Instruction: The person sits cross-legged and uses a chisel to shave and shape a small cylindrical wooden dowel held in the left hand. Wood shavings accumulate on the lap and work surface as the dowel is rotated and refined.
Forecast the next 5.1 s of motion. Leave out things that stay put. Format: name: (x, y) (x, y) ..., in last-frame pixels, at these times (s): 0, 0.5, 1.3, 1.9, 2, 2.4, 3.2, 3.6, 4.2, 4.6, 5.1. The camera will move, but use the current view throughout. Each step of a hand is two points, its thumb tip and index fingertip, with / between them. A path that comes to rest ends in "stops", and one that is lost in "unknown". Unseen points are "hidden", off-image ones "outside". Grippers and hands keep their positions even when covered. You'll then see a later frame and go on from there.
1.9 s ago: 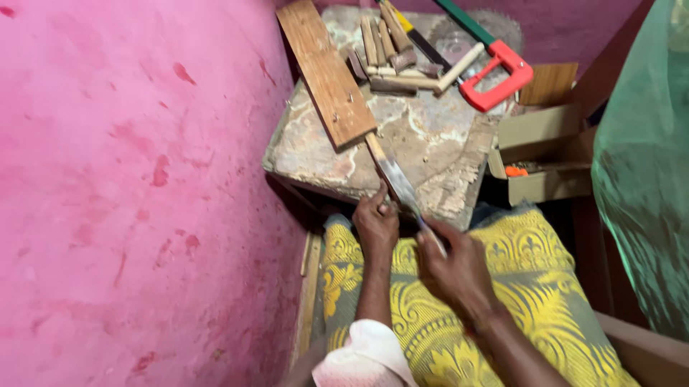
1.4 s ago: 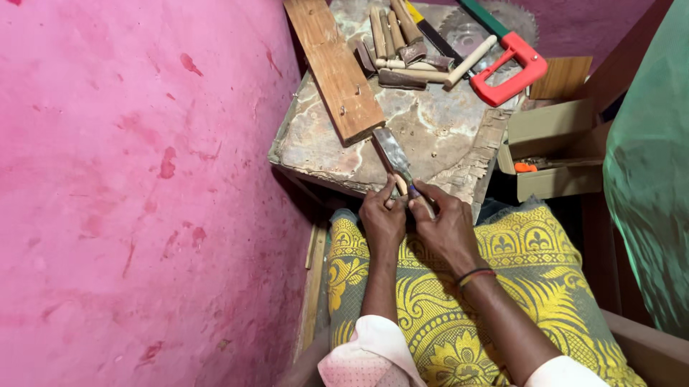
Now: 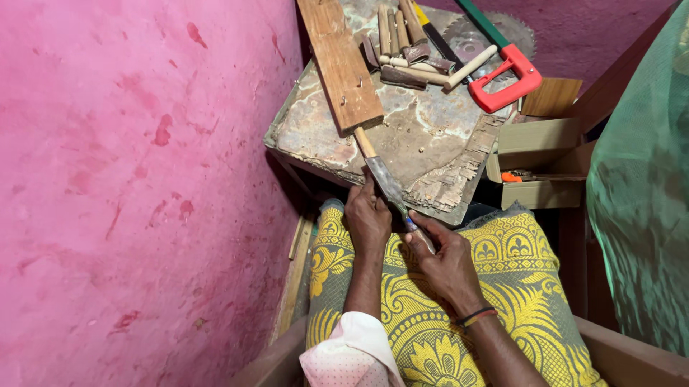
chisel with wooden handle: (402, 210) (398, 197) (394, 190) (410, 183) (425, 182) (421, 200) (421, 198) (422, 201) (416, 204) (421, 236) (422, 240)
left hand: (380, 201)/(374, 173) (382, 199)/(371, 173) (381, 198)/(370, 172) (394, 197)/(366, 169) (402, 196)/(369, 164) (386, 184)/(365, 170) (377, 150)/(364, 131) (381, 150)/(368, 130) (389, 180)/(374, 160) (387, 190)/(376, 170) (383, 191)/(375, 174)
right hand: (410, 237)/(413, 214) (405, 220)/(407, 205) (397, 206)/(401, 189) (414, 204)/(417, 186) (431, 211)/(436, 192) (428, 226)/(431, 206) (426, 224)/(429, 203) (426, 224)/(429, 204) (423, 228)/(424, 208) (430, 269)/(435, 246) (428, 276)/(434, 252)

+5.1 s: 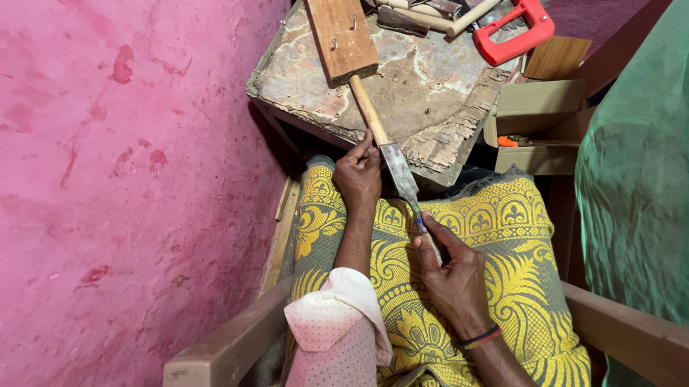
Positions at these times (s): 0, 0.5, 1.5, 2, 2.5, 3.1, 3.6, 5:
chisel with wooden handle: (413, 202) (414, 202) (413, 201) (415, 200) (416, 195) (411, 192) (407, 189) (404, 175)
left hand: (376, 150)/(367, 133) (377, 150)/(369, 131) (378, 151)/(369, 131) (379, 153)/(369, 129) (379, 148)/(372, 128) (379, 149)/(374, 130) (376, 141)/(371, 147) (372, 154)/(369, 140)
right hand: (417, 239)/(426, 214) (418, 239)/(426, 215) (420, 239)/(427, 213) (421, 235)/(428, 211) (425, 231)/(430, 208) (419, 226)/(424, 204) (411, 215)/(415, 194) (404, 195)/(410, 175)

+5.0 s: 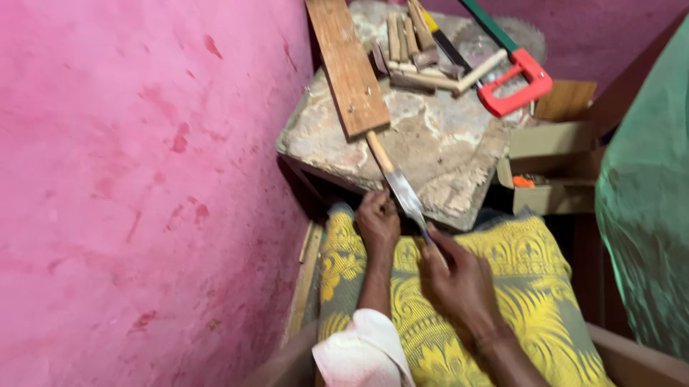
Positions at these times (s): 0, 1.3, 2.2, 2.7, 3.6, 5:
chisel with wooden handle: (420, 220) (422, 237) (421, 227) (448, 169) (452, 113) (421, 162)
light wooden dowel: (381, 155) (378, 158) (361, 164) (364, 163) (391, 136) (366, 126)
wooden plank with nails: (347, 63) (347, 63) (325, 68) stops
left hand: (390, 199)/(387, 186) (389, 196)/(380, 180) (362, 177)/(361, 171) (380, 175)/(353, 169) (390, 136)/(389, 124) (361, 125)/(364, 114)
right hand: (421, 239)/(426, 219) (436, 272)/(437, 248) (428, 255)/(435, 231) (434, 209)/(441, 213) (422, 145)/(430, 142) (415, 164)/(413, 131)

